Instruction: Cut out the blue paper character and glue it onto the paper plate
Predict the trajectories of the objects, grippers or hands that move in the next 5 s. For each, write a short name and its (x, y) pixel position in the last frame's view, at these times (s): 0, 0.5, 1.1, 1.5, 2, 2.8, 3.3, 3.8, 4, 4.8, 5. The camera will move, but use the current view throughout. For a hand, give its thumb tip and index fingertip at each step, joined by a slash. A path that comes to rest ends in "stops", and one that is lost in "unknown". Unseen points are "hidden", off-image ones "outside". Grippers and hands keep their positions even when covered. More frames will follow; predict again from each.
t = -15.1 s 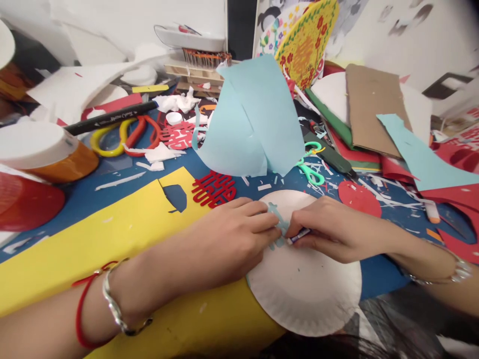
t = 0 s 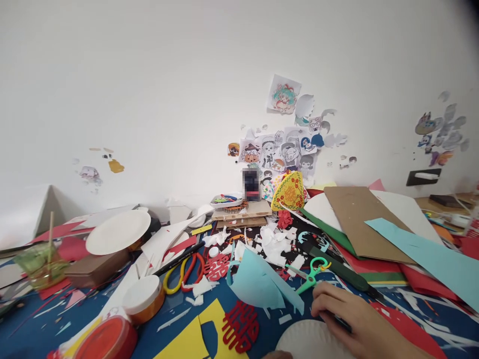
small white eraser in a blue sleeve: (341, 323) (337, 316) (319, 297) (319, 297) (319, 297) (319, 297) (321, 301) (338, 310) (334, 306) outside outside
right hand: (323, 310)/(313, 322) (322, 308)/(314, 314) outside outside outside (322, 317)/(317, 295) (328, 310)/(317, 288) (328, 315)/(333, 306) (326, 310)/(325, 298) outside outside

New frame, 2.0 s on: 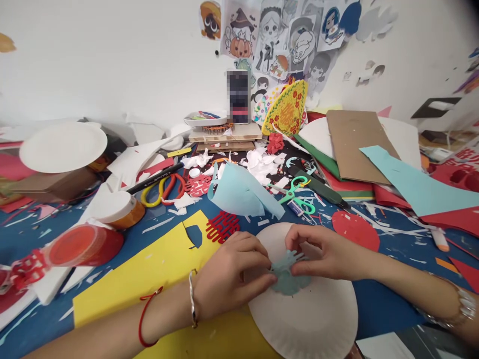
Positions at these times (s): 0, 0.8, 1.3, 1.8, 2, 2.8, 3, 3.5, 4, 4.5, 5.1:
light blue paper character cutout: (289, 274) (285, 268) (284, 256) (285, 263) (286, 265) (284, 268) (283, 268) (282, 269) (283, 268) (272, 272) (272, 272)
small white eraser in a blue sleeve: (295, 208) (295, 208) (296, 211) (310, 217) (310, 215) (280, 252) (279, 252) (276, 257) (276, 246) (276, 244) (270, 267)
left hand: (275, 277)/(273, 278) (265, 256)/(274, 248) (267, 273)/(278, 268) (270, 281)/(280, 276) (272, 284)/(281, 277) (273, 290)/(281, 280) (270, 285)/(277, 280) (269, 278)/(273, 275) (269, 278)/(272, 280) (286, 276)/(274, 253) (274, 269)/(277, 248)
right hand: (289, 273)/(293, 258) (293, 222)/(291, 208) (298, 217)/(292, 203) (297, 220)/(303, 214) (298, 218)/(299, 210) (283, 259)/(278, 257) (283, 260)/(280, 261) (282, 262)/(277, 263) (285, 250)/(280, 242) (278, 253)/(274, 236) (268, 268)/(260, 248)

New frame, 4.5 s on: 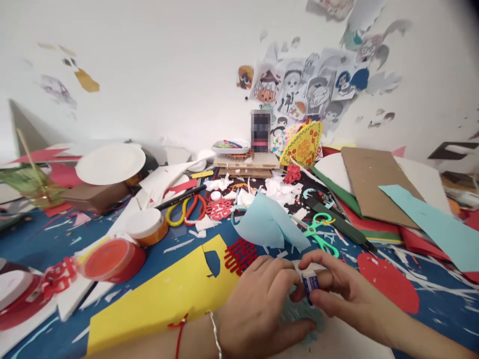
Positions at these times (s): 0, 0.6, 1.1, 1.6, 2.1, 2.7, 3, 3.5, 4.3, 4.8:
small white eraser in a blue sleeve: (311, 284) (304, 300) (304, 295) (318, 309) (317, 303) (319, 292) (321, 293) (319, 294) (318, 298) (318, 302)
left hand: (314, 325)/(303, 294) (302, 313)/(306, 288) (300, 306)/(298, 287) (302, 351)/(310, 334) outside/(313, 340) outside/(311, 333) outside/(312, 336) outside/(311, 335) outside/(309, 332) outside/(309, 333)
right hand: (306, 294)/(298, 273) (302, 311)/(284, 285) (300, 306)/(288, 284) (309, 318)/(300, 320) (310, 307)/(292, 305) (310, 294)/(294, 294) (312, 297)/(302, 301) (310, 298)/(297, 299) (311, 303)/(300, 306) (312, 307)/(298, 307)

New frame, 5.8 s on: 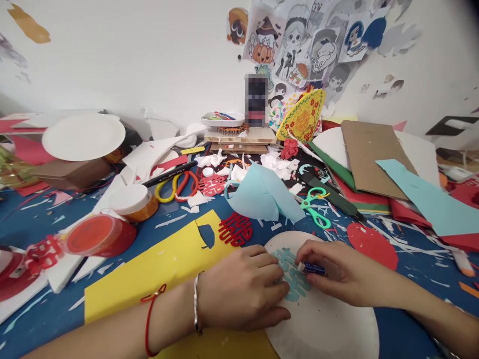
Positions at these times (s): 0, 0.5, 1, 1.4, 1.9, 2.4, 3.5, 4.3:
light blue paper character cutout: (291, 274) (291, 275) (288, 275) (284, 273) stops
small white eraser in a blue sleeve: (311, 268) (303, 263) (290, 267) (293, 265) (297, 275) (288, 274) (288, 280) (296, 286)
left hand: (293, 315)/(286, 293) (294, 315)/(280, 288) (290, 316)/(281, 286) (288, 323)/(286, 285) (282, 327)/(293, 290) (281, 321)/(293, 292) (280, 323)/(295, 295) (277, 324)/(297, 297)
right hand: (305, 275)/(295, 272) (299, 267)/(289, 263) (286, 269)/(281, 267) (288, 271)/(282, 272) (292, 280)/(287, 282) (285, 279)/(279, 277) (284, 286)/(278, 285) (291, 290)/(285, 291)

